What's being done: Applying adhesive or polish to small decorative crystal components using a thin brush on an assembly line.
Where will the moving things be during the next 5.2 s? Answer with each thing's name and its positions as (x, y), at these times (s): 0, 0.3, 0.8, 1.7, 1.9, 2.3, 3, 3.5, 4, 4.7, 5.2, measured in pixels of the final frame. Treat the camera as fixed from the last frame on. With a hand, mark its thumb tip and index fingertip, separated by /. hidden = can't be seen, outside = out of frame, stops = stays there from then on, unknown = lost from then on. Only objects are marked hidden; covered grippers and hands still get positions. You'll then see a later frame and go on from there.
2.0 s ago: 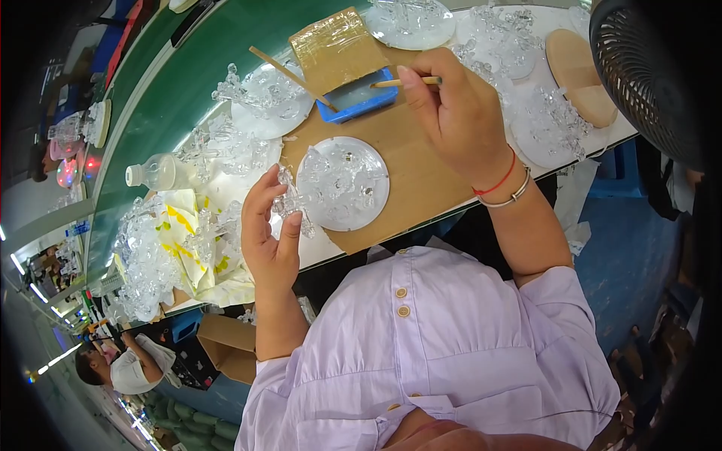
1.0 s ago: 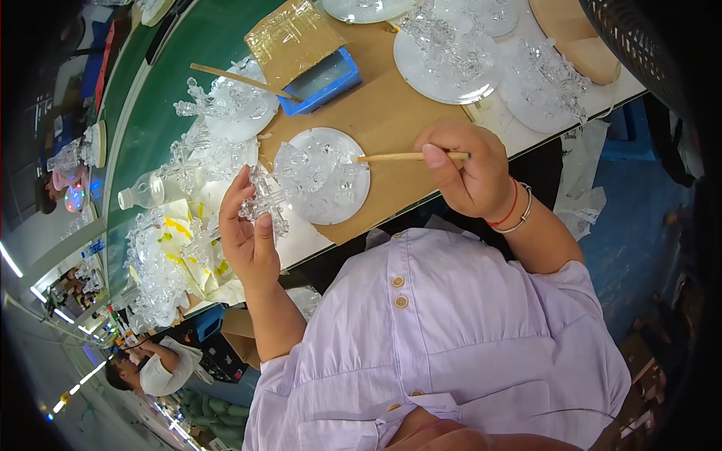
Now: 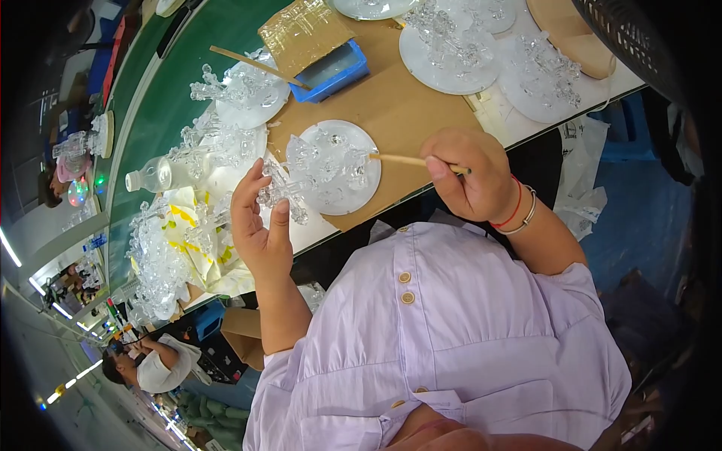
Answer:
thin wooden brush: (417, 161) (416, 176) (420, 163) (426, 158) (419, 148) (414, 143) (423, 177) (434, 164) (364, 48) (424, 124) (402, 146)
left hand: (286, 198)/(266, 177) (293, 202)/(272, 183) (297, 205)/(268, 178) (298, 207)/(275, 184) (301, 196)/(275, 175) (308, 197)/(282, 182) (320, 204)/(288, 183) (325, 208)/(295, 195) (324, 198)/(302, 193) stops
right hand: (430, 162)/(433, 157) (428, 175)/(429, 173) (437, 159)/(439, 156) (445, 158)/(444, 151) (437, 149)/(437, 140) (432, 145)/(430, 138) (443, 176)/(440, 171) (458, 159)/(453, 157) (367, 31)/(380, 28) (464, 109)/(453, 105) (421, 139)/(418, 135)

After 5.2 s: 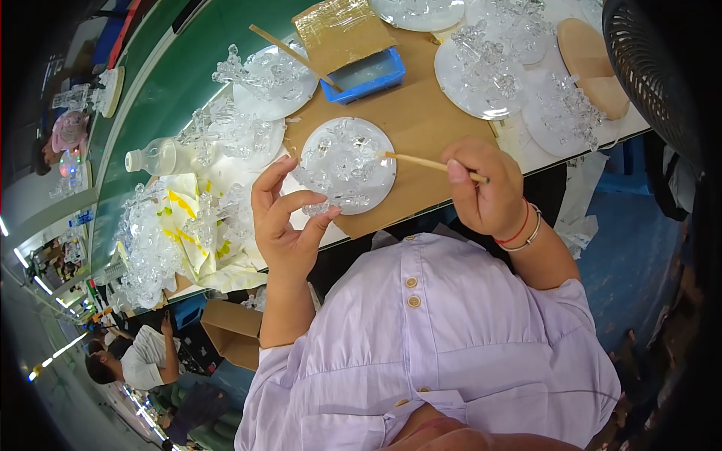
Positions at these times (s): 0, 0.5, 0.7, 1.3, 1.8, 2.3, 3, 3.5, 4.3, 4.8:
thin wooden brush: (434, 165) (436, 160) (437, 169) (440, 167) (444, 173) (430, 209) (438, 72) (402, 45) (456, 167) (440, 154)
right hand: (453, 161)/(452, 157) (453, 157)/(453, 152) (457, 165)/(455, 159) (455, 165)/(455, 161) (460, 176)/(460, 172) (446, 212)/(445, 211) (453, 56)/(460, 58) (395, 31)/(409, 31) (479, 166)/(485, 158) (456, 151)/(461, 146)

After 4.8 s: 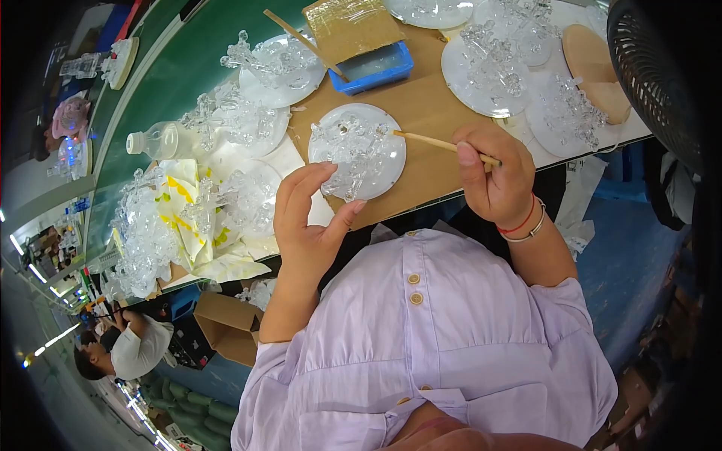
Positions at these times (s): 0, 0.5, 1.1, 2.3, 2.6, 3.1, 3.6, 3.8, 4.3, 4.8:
thin wooden brush: (446, 145) (444, 141) (448, 171) (451, 155) (453, 185) (452, 191) (452, 198) (444, 193) (466, 181) (466, 189)
crystal ornament on round white base: (357, 152) (358, 156) (357, 157) (365, 161) (365, 162) (373, 162) stops
left hand: (358, 201)/(331, 169) (363, 205)/(336, 171) (337, 198)/(324, 172) (351, 196)/(345, 184) (348, 196)/(345, 185) (368, 197)/(363, 189) stops
right hand: (461, 143)/(466, 138) (459, 138)/(463, 133) (464, 165)/(465, 160) (466, 154)/(470, 150) (466, 181)/(470, 176) (466, 188)/(469, 184) (463, 202)/(467, 196) (454, 202)/(461, 198) (477, 182)/(482, 180) (474, 192)/(479, 187)

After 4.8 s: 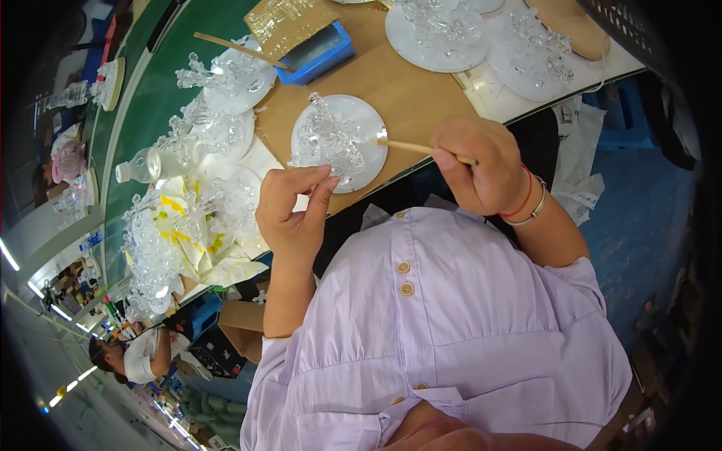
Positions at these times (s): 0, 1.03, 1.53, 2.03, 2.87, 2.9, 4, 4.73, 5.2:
thin wooden brush: (424, 150) (398, 110) (429, 165) (426, 156) (324, 28) (324, 28) (395, 129) (395, 119) (406, 123)
crystal ornament on round white base: (337, 143) (338, 142) (339, 145) (341, 148) (305, 137) (304, 136) (310, 136) (317, 135) (319, 135)
right hand: (436, 152)/(437, 145) (412, 116)/(413, 108) (448, 159)/(445, 158) (442, 160)/(443, 157) (327, 23)/(335, 7) (322, 23)/(330, 8) (413, 126)/(412, 117) (412, 114)/(411, 108) (421, 125)/(420, 119)

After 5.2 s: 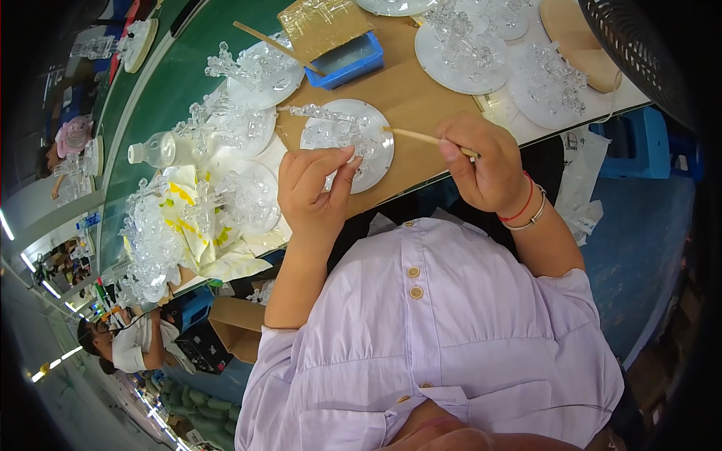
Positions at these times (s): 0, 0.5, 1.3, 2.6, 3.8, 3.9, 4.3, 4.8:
thin wooden brush: (430, 139) (430, 159) (423, 145) (537, 145) (449, 81) (447, 81) (460, 96) (460, 105)
crystal ornament on round white base: (345, 141) (346, 141) hidden (315, 150) outside stops
crystal ornament on round white base: (263, 74) (263, 74) (263, 74) (263, 74) (263, 74) (263, 74) (244, 65) (227, 80)
right hand: (443, 142)/(444, 136) (443, 162)/(445, 160) (436, 150)/(437, 143) (627, 239)/(621, 202) (501, 181)/(508, 150) (497, 179)/(504, 146) (507, 171)/(506, 141) (508, 173)/(506, 145)

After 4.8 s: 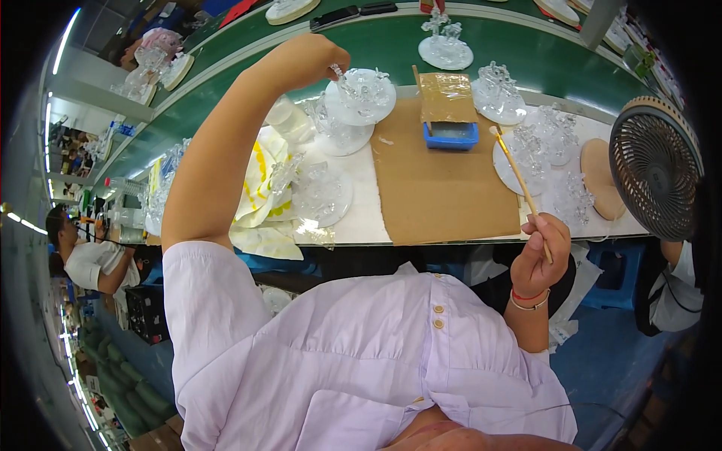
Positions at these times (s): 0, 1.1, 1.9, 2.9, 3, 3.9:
thin wooden brush: (523, 187) (544, 186) (527, 174) (525, 186) (522, 185) (515, 169)
crystal ornament on round white base: (360, 95) (337, 99) (407, 187) stops
crystal ornament on round clear base: (341, 131) (341, 131) (341, 131) (341, 131) (341, 131) (312, 128)
clear plastic bottle with white cap: (289, 117) hidden (277, 126) (251, 117) (252, 115) (243, 113)
left hand: (332, 74)/(339, 69) (296, 56)/(300, 38) (291, 90)/(274, 74) (246, 102)/(239, 93) (244, 103)/(238, 94) (291, 111)/(294, 108)
right hand: (536, 233)/(540, 216) (555, 236)/(563, 215) (554, 223)/(555, 203) (546, 232)/(550, 214) (545, 230)/(548, 213) (536, 209)/(536, 191)

